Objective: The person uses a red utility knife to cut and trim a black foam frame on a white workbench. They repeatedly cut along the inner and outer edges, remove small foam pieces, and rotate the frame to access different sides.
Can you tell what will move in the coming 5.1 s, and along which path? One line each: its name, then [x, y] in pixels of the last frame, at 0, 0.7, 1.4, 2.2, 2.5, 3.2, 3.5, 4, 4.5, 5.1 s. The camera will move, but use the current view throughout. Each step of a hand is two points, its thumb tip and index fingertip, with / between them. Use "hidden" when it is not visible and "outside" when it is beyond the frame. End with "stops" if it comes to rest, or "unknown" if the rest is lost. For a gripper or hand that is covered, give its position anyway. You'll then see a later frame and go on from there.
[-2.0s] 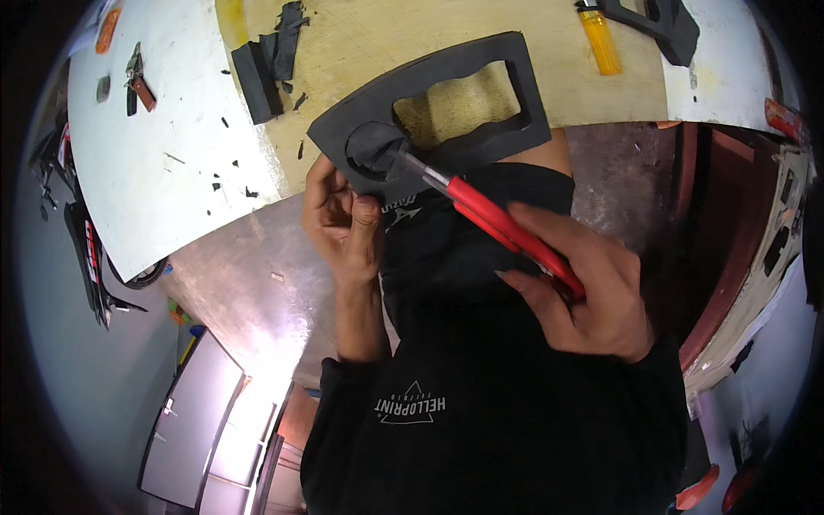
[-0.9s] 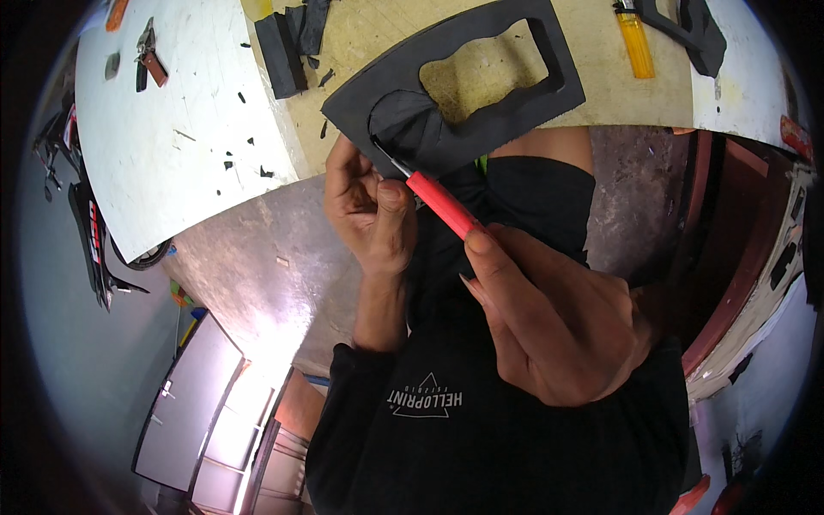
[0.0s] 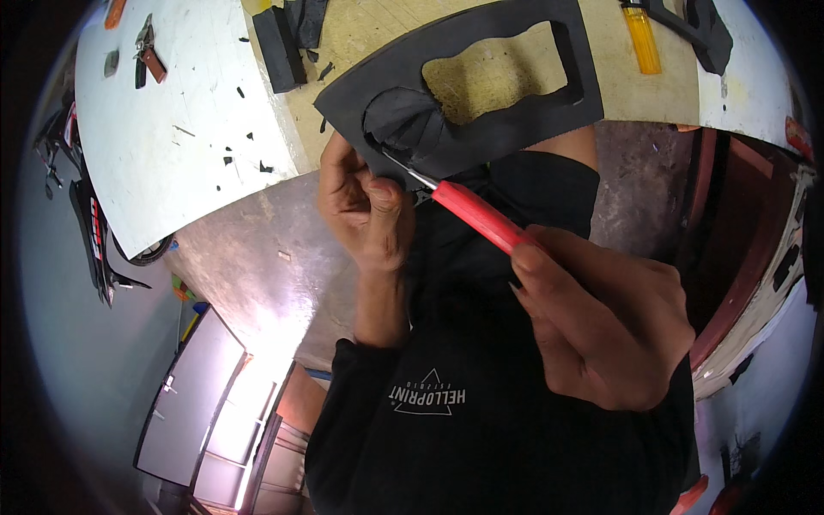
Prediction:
black foam frame with round cutout: [456, 93] [448, 94] [453, 104] [455, 100] [476, 122] [438, 89] [439, 91] [440, 98] [434, 98] [517, 150]
red utility knife: [476, 214] [459, 212] [506, 199] [472, 211] [496, 210] [456, 202] [453, 200] [458, 205] [507, 211] [638, 75]
left hand: [383, 189]/[349, 113] [388, 196]/[338, 120] [387, 191]/[336, 118] [399, 186]/[337, 124] [393, 184]/[345, 137] [396, 168]/[328, 115] [402, 171]/[357, 116] [397, 171]/[362, 130] [375, 162]/[352, 123] [428, 222]/[451, 141]
right hand: [541, 274]/[531, 245] [521, 261]/[498, 231] [563, 268]/[561, 227] [536, 263]/[511, 233] [568, 274]/[552, 235] [508, 260]/[501, 227] [507, 259]/[494, 227] [522, 253]/[491, 229] [579, 275]/[576, 208] [598, 137]/[607, 89]

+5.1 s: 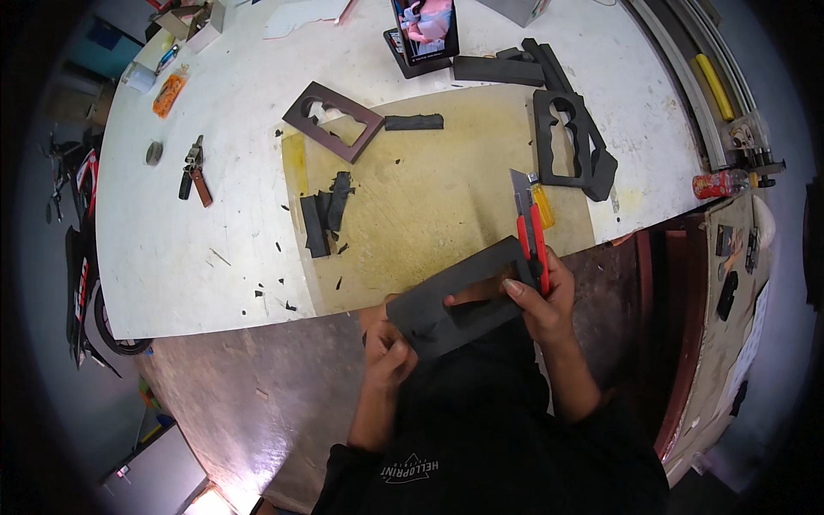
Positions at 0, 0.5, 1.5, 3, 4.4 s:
black foam frame with round cutout: [458, 299] [468, 298] [460, 301] [517, 275] [479, 258]
red utility knife: [530, 234] [550, 236] [566, 246] [517, 324] [563, 226]
left hand: [409, 343]/[420, 297] [411, 335]/[429, 300] [396, 327]/[416, 297] [470, 299]/[457, 286] [513, 289]/[500, 288]
right hand: [507, 281]/[513, 249] [516, 275]/[527, 251] [517, 281]/[545, 254] [522, 261]/[501, 267] [528, 273]/[540, 248]

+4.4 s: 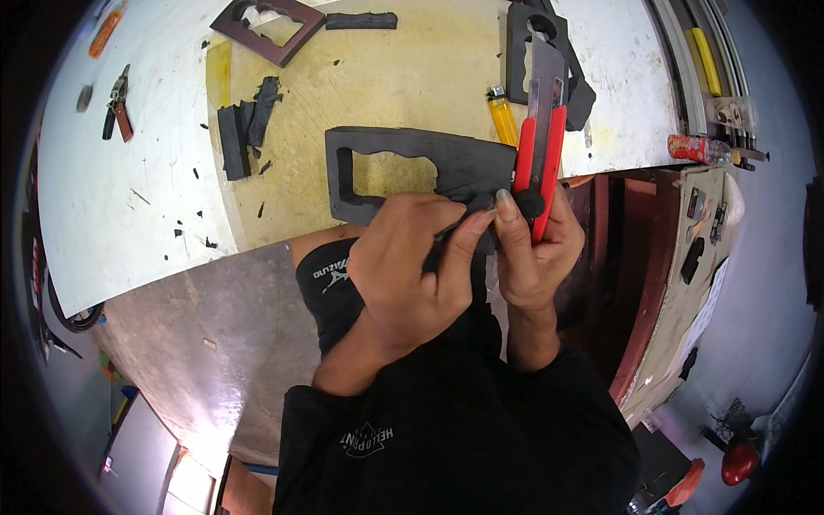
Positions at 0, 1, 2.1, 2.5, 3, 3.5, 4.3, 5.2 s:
black foam frame with round cutout: [431, 174] [442, 164] [409, 230] [410, 234] [403, 249] [393, 249] [444, 192] [410, 199]
red utility knife: [541, 144] [555, 154] [533, 163] [536, 160] [518, 162] [521, 194] [574, 197] [561, 201]
small black foam chunk: [479, 206] [263, 139] stops
small rectangular black foam piece: hidden hidden hidden hidden hidden hidden [316, 161] [327, 114]
left hand: [474, 215]/[458, 212] [339, 217]/[285, 182] [357, 213]/[364, 168] [343, 257]/[347, 187] [352, 242]/[334, 209] [346, 230]/[362, 238] [298, 186]/[288, 152] [314, 163]/[354, 132]
right hand: [494, 197]/[509, 169] [519, 202]/[518, 161] [485, 217]/[505, 177] [493, 211]/[506, 173] [484, 208]/[488, 177] [475, 220]/[489, 199] [522, 215]/[540, 192] [492, 225]/[525, 188]

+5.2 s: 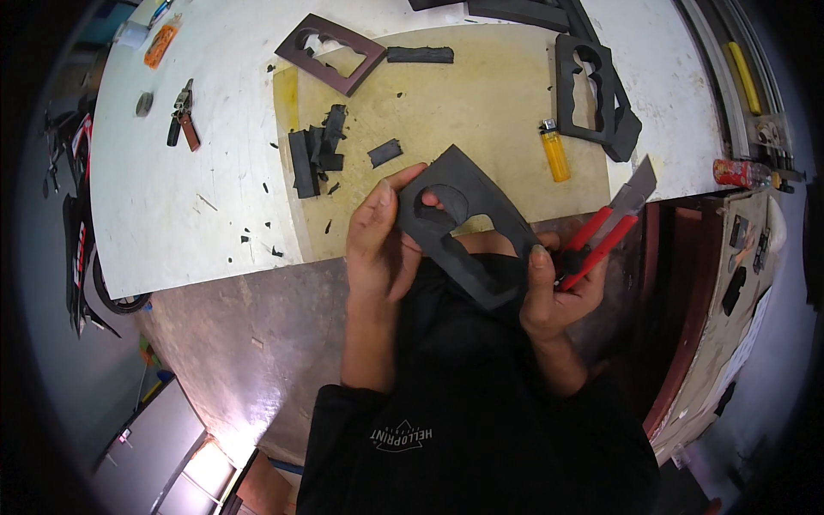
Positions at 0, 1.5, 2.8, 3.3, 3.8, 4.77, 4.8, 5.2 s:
black foam frame with round cutout: [466, 227] [459, 273] [422, 189] [423, 190] [420, 200] [416, 188] stops
red utility knife: [603, 232] [538, 229] [523, 184] [545, 189] [536, 196] [496, 188] stops
left hand: [381, 190]/[417, 162] [436, 253]/[411, 197] [444, 220]/[456, 186] [458, 227]/[457, 193] [465, 229]/[456, 191] [445, 238]/[456, 202] [445, 239]/[456, 203] [449, 244]/[458, 206]
right hand: [539, 253]/[571, 219] [534, 265]/[528, 233] [500, 225]/[511, 202] [560, 219]/[562, 185] [540, 243]/[547, 203] [560, 190]/[516, 176] stops

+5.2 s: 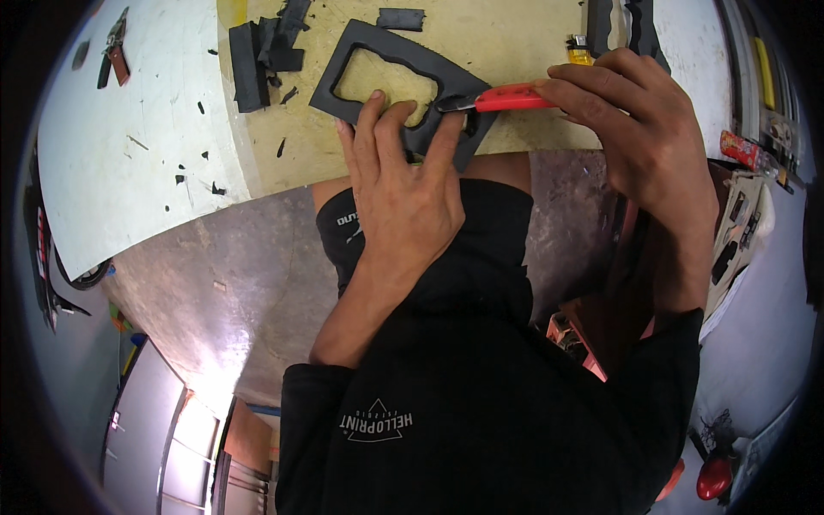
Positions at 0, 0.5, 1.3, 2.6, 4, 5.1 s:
red utility knife: [518, 98] [512, 88] [527, 106] [538, 114] [532, 109] [515, 114]
left hand: [441, 163]/[458, 115] [439, 157]/[456, 110] [438, 153]/[452, 109] [453, 146]/[453, 110] stops
right hand: [597, 110]/[548, 81] [594, 102]/[544, 73] [614, 152]/[566, 98] [609, 166]/[570, 117] [611, 155]/[574, 113] [581, 173]/[547, 122]

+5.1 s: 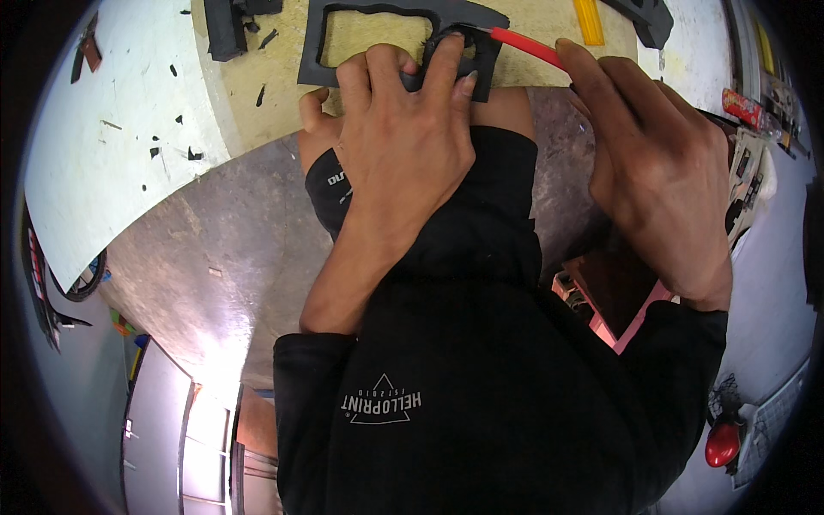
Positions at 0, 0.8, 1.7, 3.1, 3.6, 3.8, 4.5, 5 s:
red utility knife: [528, 45] [541, 38] [527, 41] [517, 18] [510, 18] [511, 26] [551, 45] [528, 28]
left hand: [458, 86]/[454, 47] [489, 86]/[458, 44] [477, 84]/[456, 42] [457, 88]/[458, 56] stops
right hand: [603, 109]/[566, 52] [615, 82]/[580, 38] [608, 102]/[560, 49] [589, 26]/[542, 3] [591, 30]/[542, 2] [607, 51]/[556, 19] [636, 76]/[592, 39] [614, 50]/[564, 14]

